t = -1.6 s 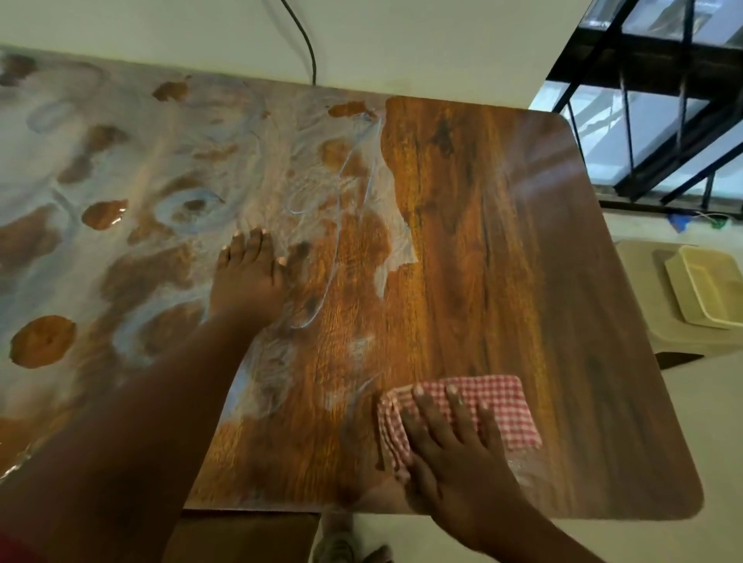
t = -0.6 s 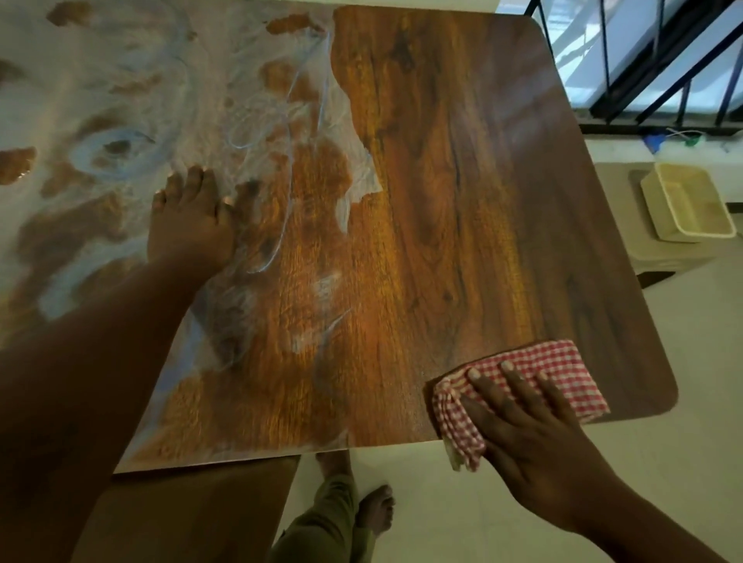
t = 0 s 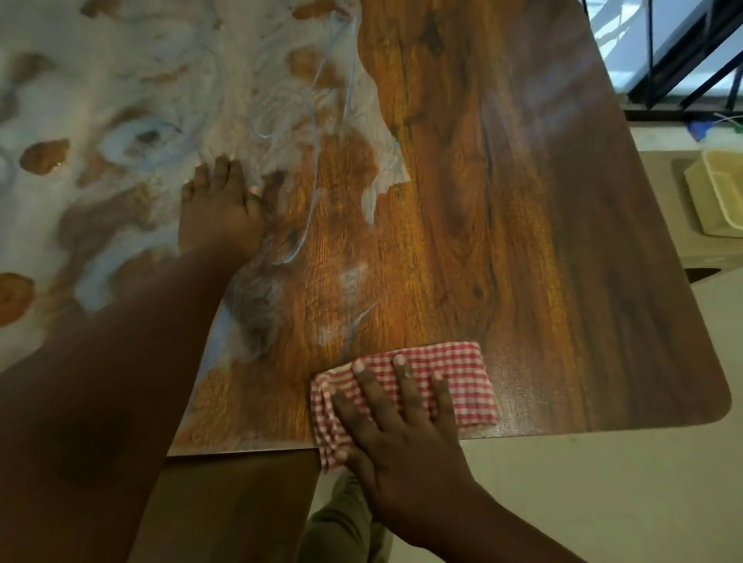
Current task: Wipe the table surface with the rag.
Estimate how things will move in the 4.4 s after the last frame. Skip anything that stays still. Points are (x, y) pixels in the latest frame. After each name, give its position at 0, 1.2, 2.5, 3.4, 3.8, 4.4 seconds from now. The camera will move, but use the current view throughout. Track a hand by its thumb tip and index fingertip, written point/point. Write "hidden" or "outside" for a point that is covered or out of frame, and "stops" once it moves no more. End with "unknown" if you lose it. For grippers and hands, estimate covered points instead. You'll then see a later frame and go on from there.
red and white checkered rag: (404, 397) (378, 258) (383, 252) (380, 165) (416, 132) (395, 100)
left hand: (250, 191)/(231, 161) (250, 188)/(230, 156) (249, 189)/(230, 158) (250, 183)/(233, 159) (249, 182)/(230, 156) (246, 175)/(228, 150)
right hand: (344, 439)/(341, 389) (323, 280)/(319, 235) (342, 291)/(326, 248) (340, 200)/(326, 167) (375, 156)/(366, 127) (356, 123)/(345, 93)

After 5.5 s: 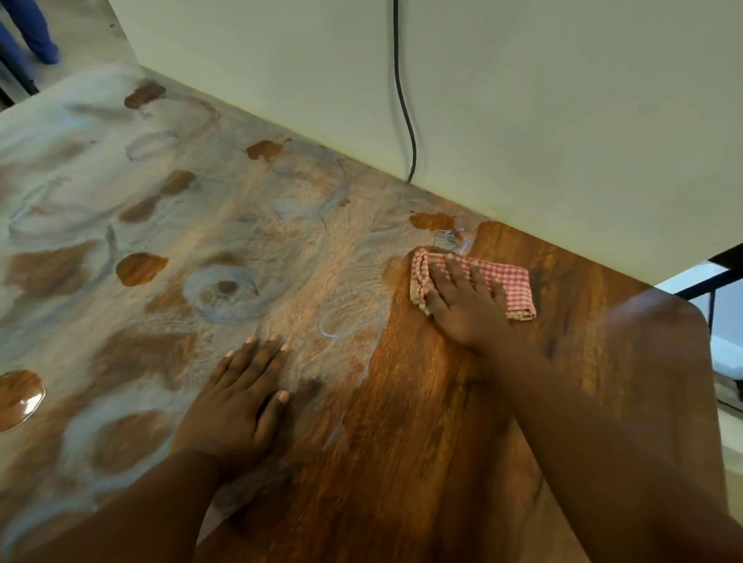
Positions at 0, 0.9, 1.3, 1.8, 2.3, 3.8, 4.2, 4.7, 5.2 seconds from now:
red and white checkered rag: (471, 287) (483, 231) (477, 231) (465, 225) (461, 222) (446, 219) (420, 243) (431, 231) (431, 244)
right hand: (428, 288)/(433, 261) (438, 233)/(446, 211) (434, 233)/(441, 213) (419, 217)/(432, 200) (417, 218)/(429, 200) (401, 216)/(412, 198) (375, 251)/(381, 224) (386, 230)/(399, 209) (380, 235)/(398, 215)

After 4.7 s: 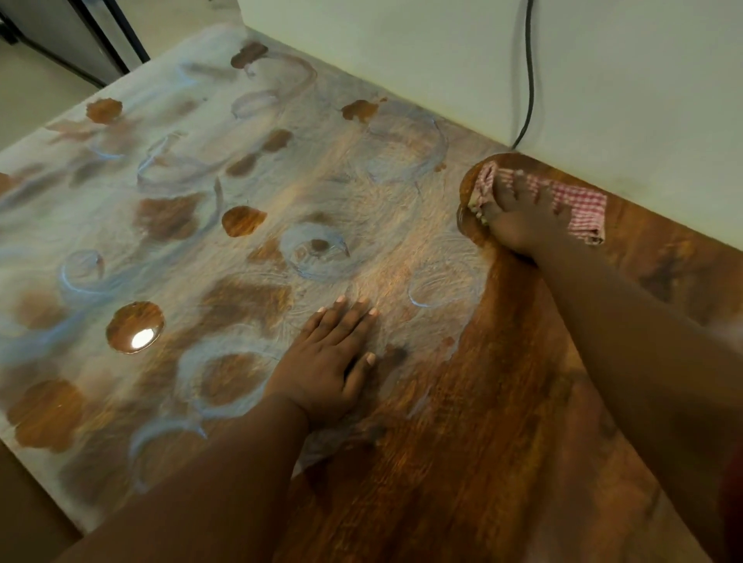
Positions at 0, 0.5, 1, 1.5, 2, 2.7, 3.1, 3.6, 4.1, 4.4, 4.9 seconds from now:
red and white checkered rag: (537, 203) (536, 217) (543, 241) (513, 293) (486, 336) (518, 353) (456, 413) (425, 441) (438, 412) (441, 468) (384, 479)
right hand: (486, 199)/(500, 177) (479, 204)/(499, 184) (488, 241)/(498, 213) (463, 311)/(462, 268) (430, 358)/(429, 309) (464, 376)/(461, 328) (391, 443)/(393, 385) (352, 486)/(360, 421) (370, 440)/(377, 384) (383, 519)/(375, 454) (305, 493)/(334, 428)

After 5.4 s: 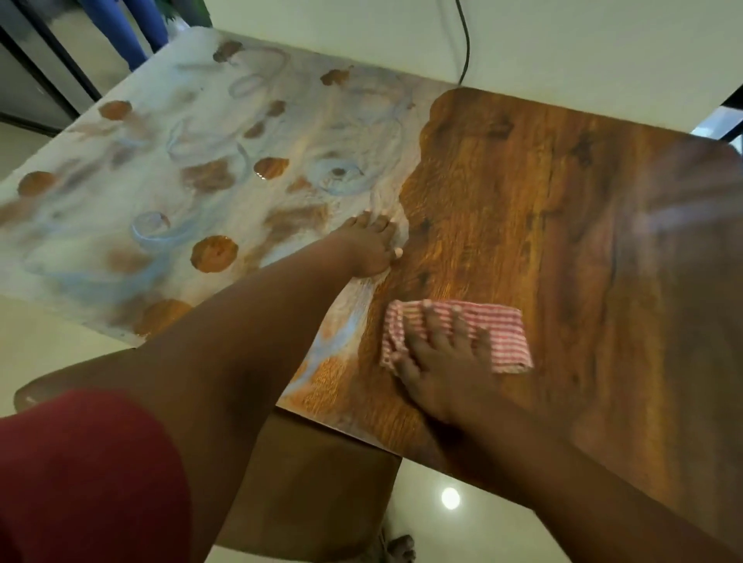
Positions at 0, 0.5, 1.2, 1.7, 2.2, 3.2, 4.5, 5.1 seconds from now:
red and white checkered rag: (456, 337) (454, 390) (378, 377) (352, 378) (275, 354) (388, 297) (392, 190) (393, 195)
left hand: (399, 248)/(392, 218) (397, 251)/(390, 218) (287, 209)/(292, 182) (283, 201)/(283, 172) (288, 202)/(288, 174) (289, 203)/(289, 175) (286, 199)/(289, 171) (285, 197)/(289, 172)
right hand: (395, 350)/(402, 309) (402, 425)/(397, 377) (335, 418)/(332, 373) (312, 418)/(319, 370) (212, 381)/(227, 327) (343, 314)/(363, 279) (343, 195)/(360, 174) (348, 201)/(363, 177)

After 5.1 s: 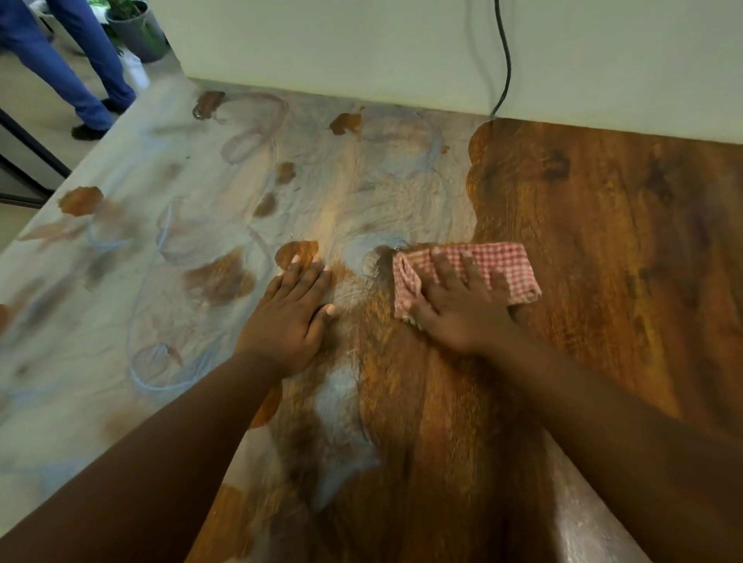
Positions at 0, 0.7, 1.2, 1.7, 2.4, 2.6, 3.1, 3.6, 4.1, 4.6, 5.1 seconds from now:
red and white checkered rag: (466, 277) (459, 256) (484, 283) (474, 203) (462, 162) (460, 160) (465, 130) (462, 129) (461, 124) (431, 123) (417, 113)
left hand: (332, 303)/(326, 263) (331, 303)/(326, 261) (342, 307)/(324, 260) (337, 303)/(322, 260) (358, 246)/(337, 259) (363, 180)/(336, 165) (357, 178)/(328, 156) stops
right hand: (410, 294)/(417, 254) (402, 267)/(415, 237) (438, 315)/(428, 272) (428, 223)/(426, 194) (416, 180)/(417, 160) (415, 177)/(417, 157) (428, 150)/(426, 133) (426, 148)/(421, 130) (415, 131)/(424, 111) (381, 124)/(396, 106) (376, 129)/(385, 110)

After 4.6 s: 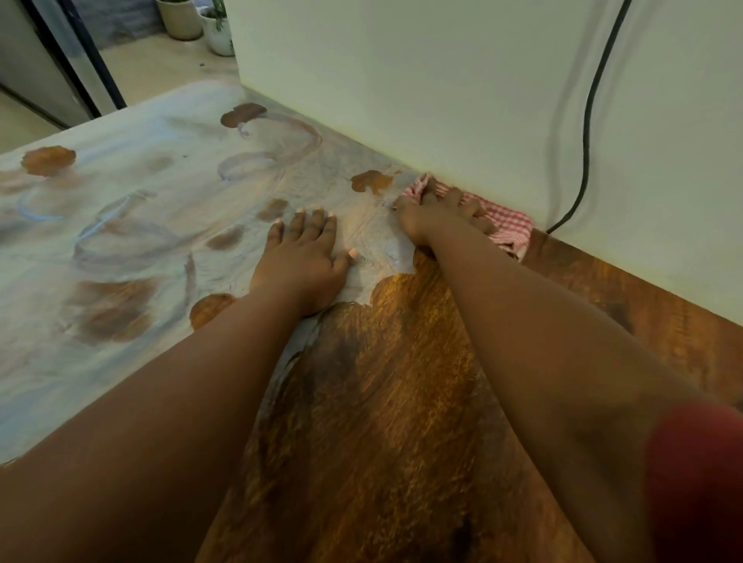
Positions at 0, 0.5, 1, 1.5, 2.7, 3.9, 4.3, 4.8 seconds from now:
red and white checkered rag: (468, 216) (456, 199) (453, 208) (449, 234) (390, 337) (230, 416) (279, 325) (243, 413)
left hand: (350, 246)/(330, 207) (350, 246)/(331, 208) (349, 246)/(330, 208) (345, 240)/(325, 204) (134, 412)/(131, 339) (51, 359)/(80, 293) (42, 361)/(85, 293) (37, 358)/(90, 294)
right hand: (407, 196)/(437, 183) (399, 200)/(423, 184) (398, 218)/(415, 198) (392, 252)/(406, 227) (305, 364)/(336, 312) (126, 415)/(209, 354) (189, 314)/(249, 286) (149, 396)/(231, 351)

